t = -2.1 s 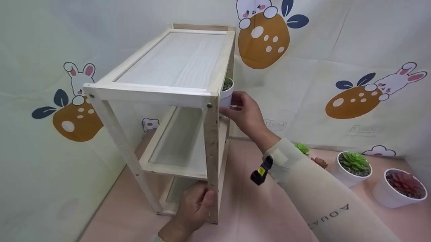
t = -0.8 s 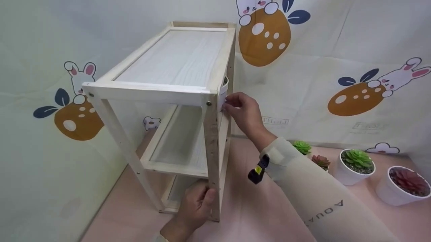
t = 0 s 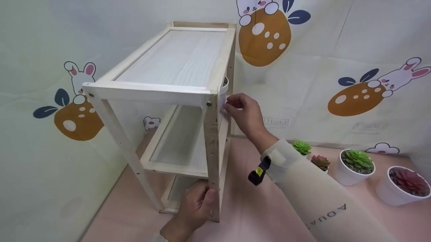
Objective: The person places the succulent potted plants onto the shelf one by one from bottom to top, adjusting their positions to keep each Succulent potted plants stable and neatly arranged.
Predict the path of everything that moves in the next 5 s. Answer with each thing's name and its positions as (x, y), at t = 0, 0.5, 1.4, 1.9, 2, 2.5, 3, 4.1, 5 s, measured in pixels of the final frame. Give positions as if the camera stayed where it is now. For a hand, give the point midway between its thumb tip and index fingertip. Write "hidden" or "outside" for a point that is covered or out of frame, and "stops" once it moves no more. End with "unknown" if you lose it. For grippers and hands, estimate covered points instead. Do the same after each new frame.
reddish succulent in small white pot: (321, 163) (321, 163) (321, 163) (321, 163) (321, 163) (321, 163) (321, 163) (328, 168) (324, 168)
right hand: (222, 104) (233, 111) (281, 133) (311, 149) (314, 152) (321, 157) (321, 163) (319, 167) (309, 167)

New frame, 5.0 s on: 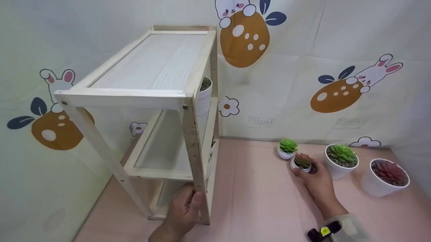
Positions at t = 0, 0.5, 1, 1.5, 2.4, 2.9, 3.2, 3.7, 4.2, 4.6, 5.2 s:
reddish succulent in small white pot: (302, 164) (301, 164) (302, 164) (301, 164) (301, 163) (300, 162) (299, 162) (295, 162) (288, 159) (283, 156) (266, 145)
right hand: (296, 165) (297, 165) (297, 165) (296, 163) (295, 163) (295, 162) (295, 163) (292, 163) (285, 160) (280, 155) (265, 145)

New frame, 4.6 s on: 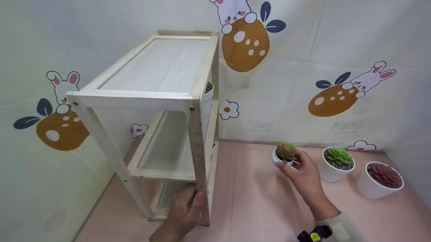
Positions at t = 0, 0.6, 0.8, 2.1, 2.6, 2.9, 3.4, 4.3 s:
reddish succulent in small white pot: (284, 156) (270, 145) (264, 141) (227, 126) (221, 125) (217, 123) (215, 121) (210, 121)
right hand: (279, 157) (265, 147) (259, 144) (223, 128) (218, 127) (215, 126) (213, 125) (207, 125)

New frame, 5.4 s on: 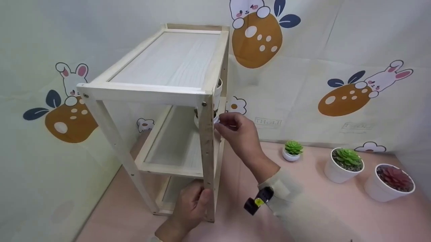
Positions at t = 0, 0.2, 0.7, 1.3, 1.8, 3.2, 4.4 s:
right hand: (215, 123) (216, 122) (233, 126) (264, 139) (297, 152) (351, 161) (342, 165)

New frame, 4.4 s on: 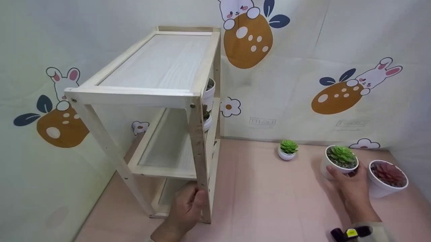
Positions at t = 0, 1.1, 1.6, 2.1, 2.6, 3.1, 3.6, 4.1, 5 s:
green succulent in large white pot: (339, 162) (339, 162) (338, 162) (338, 161) (336, 161) (336, 160) (334, 159) (327, 158) (315, 156)
right hand: (336, 163) (335, 166) (335, 166) (334, 166) (335, 165) (333, 164) (331, 162) (326, 162) (313, 160)

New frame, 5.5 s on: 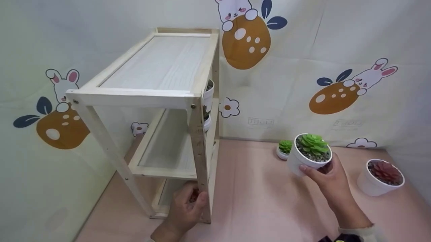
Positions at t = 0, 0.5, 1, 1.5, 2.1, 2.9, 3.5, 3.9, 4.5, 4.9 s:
green succulent in large white pot: (310, 154) (302, 146) (283, 142) (260, 141) (238, 136) (222, 137) (211, 135) (205, 136) (196, 137) (186, 137)
right hand: (307, 157) (297, 149) (279, 145) (258, 144) (236, 139) (220, 142) (213, 142) (210, 143) (204, 144) (203, 146)

